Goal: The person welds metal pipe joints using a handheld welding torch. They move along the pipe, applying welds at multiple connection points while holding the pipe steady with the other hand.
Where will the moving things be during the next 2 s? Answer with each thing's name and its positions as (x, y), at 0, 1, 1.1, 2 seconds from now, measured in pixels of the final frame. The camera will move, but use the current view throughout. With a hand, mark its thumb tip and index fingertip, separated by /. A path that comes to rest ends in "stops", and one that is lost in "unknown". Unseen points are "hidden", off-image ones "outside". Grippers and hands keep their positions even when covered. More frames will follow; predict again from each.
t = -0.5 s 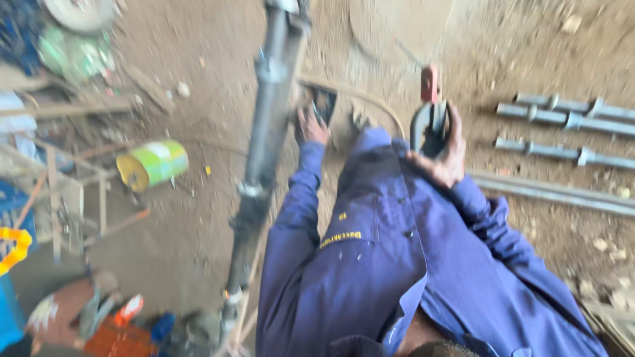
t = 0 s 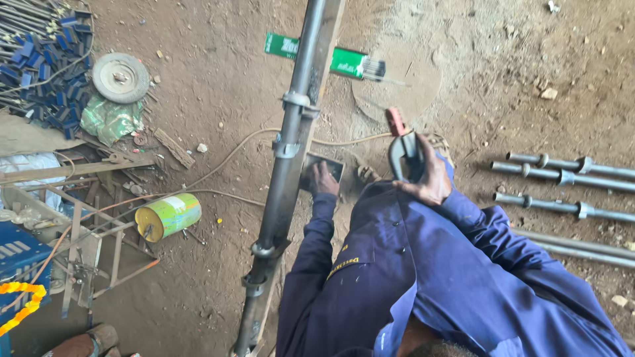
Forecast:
welding electrode holder with red tip: (404, 149) (460, 100) (458, 103) (456, 113)
left hand: (331, 171)/(322, 157) (333, 165)/(326, 166) (340, 170)/(335, 171) (390, 183)/(384, 180)
right hand: (397, 184)/(421, 132) (463, 138)/(471, 81) (463, 141)/(469, 84) (466, 149)/(464, 92)

